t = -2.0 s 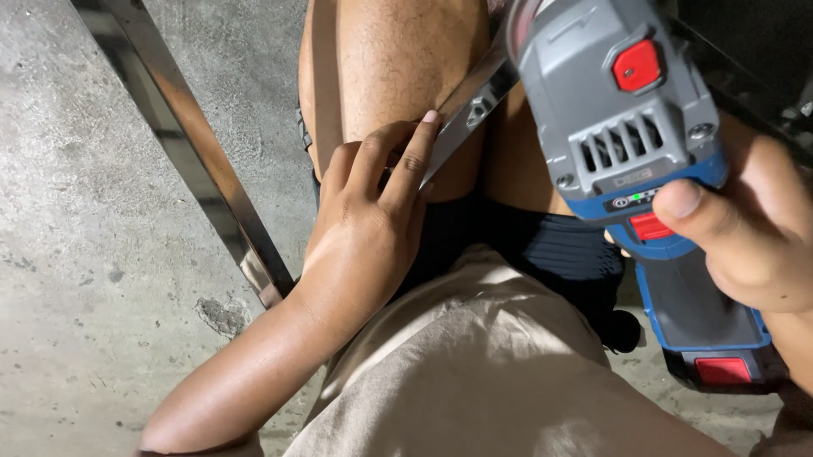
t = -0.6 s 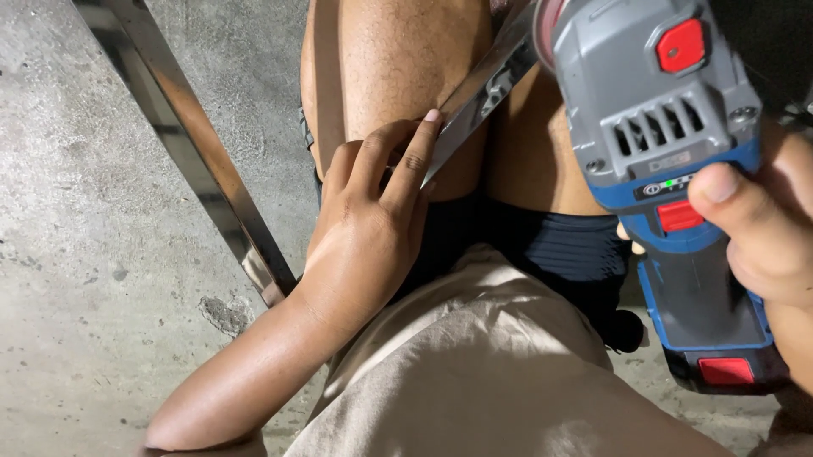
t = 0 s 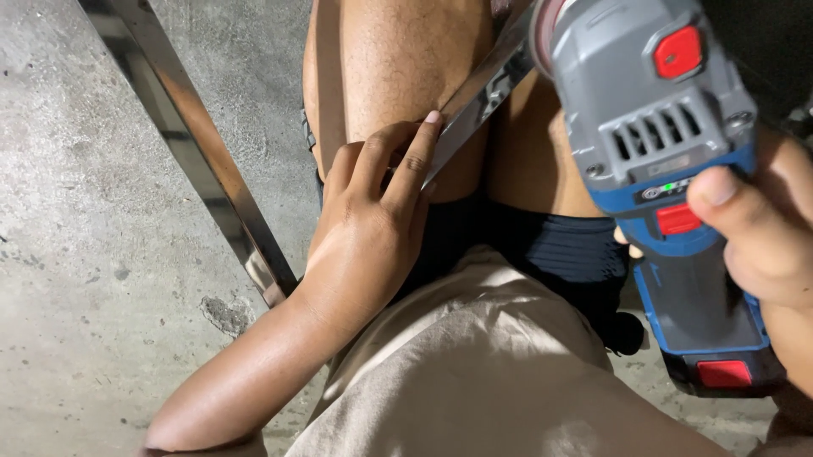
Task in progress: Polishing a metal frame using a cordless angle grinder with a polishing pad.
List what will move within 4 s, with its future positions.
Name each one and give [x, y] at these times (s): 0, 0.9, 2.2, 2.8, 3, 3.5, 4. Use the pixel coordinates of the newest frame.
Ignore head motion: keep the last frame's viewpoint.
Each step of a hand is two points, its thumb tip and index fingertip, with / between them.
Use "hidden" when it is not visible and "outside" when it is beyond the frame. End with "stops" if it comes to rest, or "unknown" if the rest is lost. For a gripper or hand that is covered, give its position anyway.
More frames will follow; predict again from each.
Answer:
blue and gray cordless angle grinder: [668, 180] [783, 207] [667, 173] [663, 151] [668, 152] [676, 143] [673, 155]
right hand: [696, 186]/[655, 129] outside/[775, 110] [616, 230]/[636, 140] [610, 202]/[633, 129] [615, 204]/[629, 138] [625, 197]/[639, 124] [623, 211]/[633, 146]

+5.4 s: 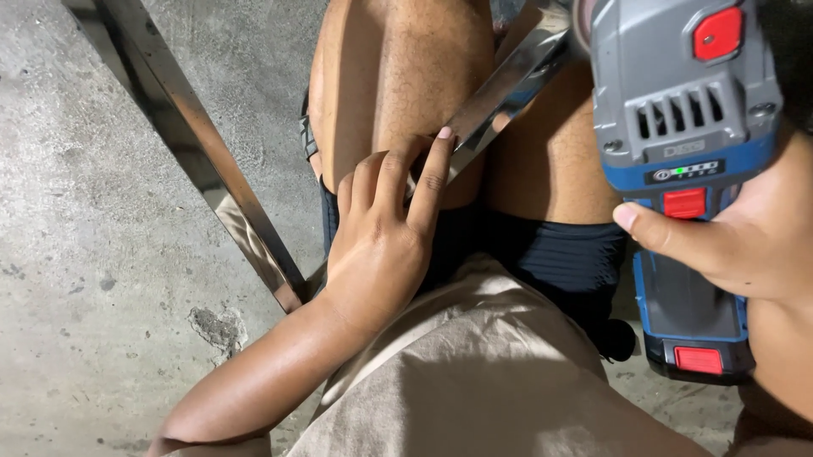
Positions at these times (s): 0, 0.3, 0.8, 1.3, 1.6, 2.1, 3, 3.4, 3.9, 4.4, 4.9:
blue and gray cordless angle grinder: [683, 165] [656, 189] [662, 179] [682, 166] [646, 202] [673, 180] [639, 215] [691, 169] [621, 223] [709, 156] [698, 159]
right hand: [636, 213]/[653, 149] [618, 235]/[625, 166] [622, 226]/[630, 169] [636, 214]/[651, 151] [613, 249]/[619, 169] [632, 227]/[641, 169] [613, 264]/[613, 195] [644, 219]/[653, 179] [600, 274]/[602, 183] [654, 208]/[660, 153] [646, 211]/[652, 161]

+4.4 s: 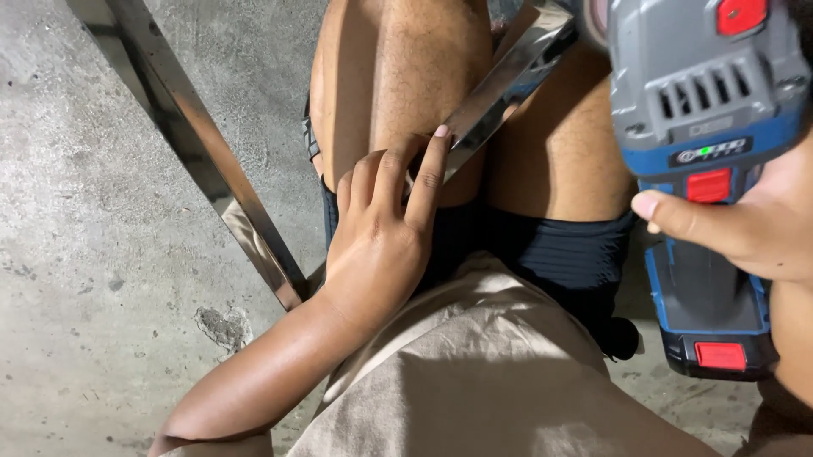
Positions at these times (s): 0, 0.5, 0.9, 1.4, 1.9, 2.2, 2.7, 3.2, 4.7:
blue and gray cordless angle grinder: [708, 149] [697, 152] [651, 195] [695, 165] [630, 221] [686, 181] [660, 210] [633, 229] [796, 164]
right hand: [653, 202]/[659, 147] [645, 205]/[649, 155] [622, 249]/[620, 173] [651, 213]/[656, 150] [607, 272]/[606, 203] [646, 230]/[647, 188] [626, 259]/[626, 195] [612, 280]/[603, 194] outside/[702, 125]

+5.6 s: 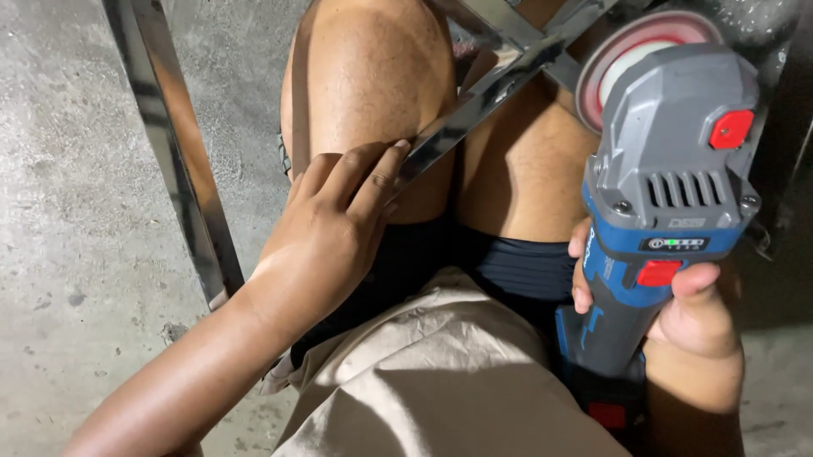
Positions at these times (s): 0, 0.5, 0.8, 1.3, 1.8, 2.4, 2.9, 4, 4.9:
blue and gray cordless angle grinder: [661, 234] [658, 212] [658, 198] [628, 209] [631, 203] [636, 199] [644, 194] [615, 219] [637, 202]
right hand: [698, 276]/[631, 176] [706, 233]/[626, 171] [696, 223]/[635, 161] [667, 227]/[594, 185] [663, 226]/[618, 174] [668, 227]/[621, 174] [678, 219]/[631, 161] [648, 238]/[595, 181] [666, 224]/[618, 171]

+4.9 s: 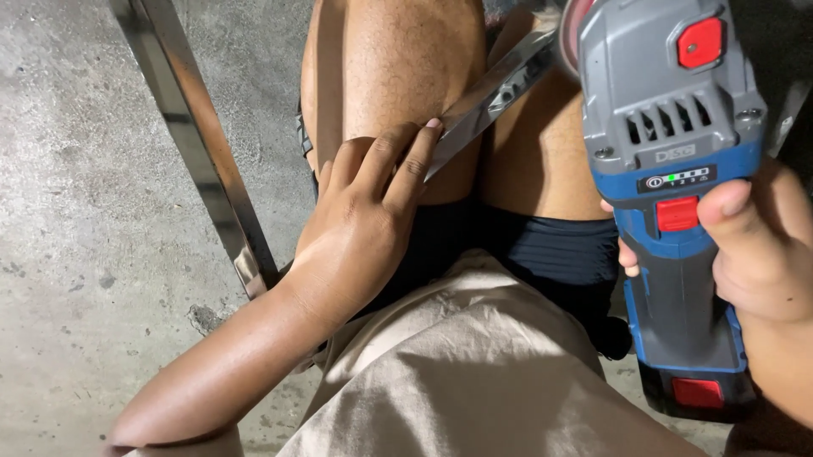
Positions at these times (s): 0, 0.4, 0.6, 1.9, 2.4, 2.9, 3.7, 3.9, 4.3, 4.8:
blue and gray cordless angle grinder: [675, 174] [637, 203] [665, 181] [634, 200] [639, 192] [693, 162] [675, 179] [703, 156] [633, 209] [664, 184]
right hand: [708, 196]/[652, 141] [673, 220]/[611, 170] [703, 204]/[648, 156] [664, 222]/[613, 171] [670, 212]/[621, 170] [748, 175]/[645, 139] [721, 192]/[642, 140] [703, 202]/[639, 150] [670, 229]/[613, 172] [697, 208]/[653, 160]

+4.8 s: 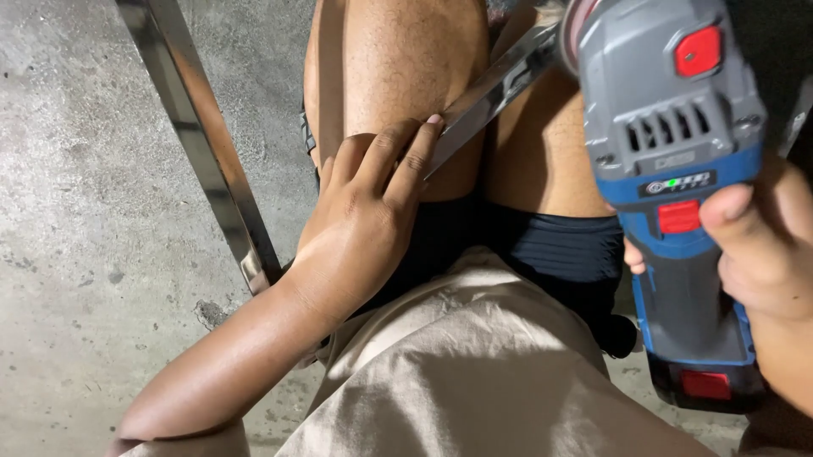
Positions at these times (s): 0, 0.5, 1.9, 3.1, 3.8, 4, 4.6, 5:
blue and gray cordless angle grinder: [675, 178] [757, 225] [755, 178] [679, 162] [674, 176] [660, 190] [654, 189] [679, 171]
left hand: [413, 182]/[431, 116] [411, 184]/[430, 115] [396, 181]/[420, 109] [403, 185]/[429, 116] stops
right hand: [709, 203]/[663, 153] outside/[699, 193] [662, 252]/[740, 126] [624, 220]/[665, 143] [617, 230]/[661, 160] [607, 247]/[637, 178] [605, 245]/[632, 183] [624, 229]/[666, 152]

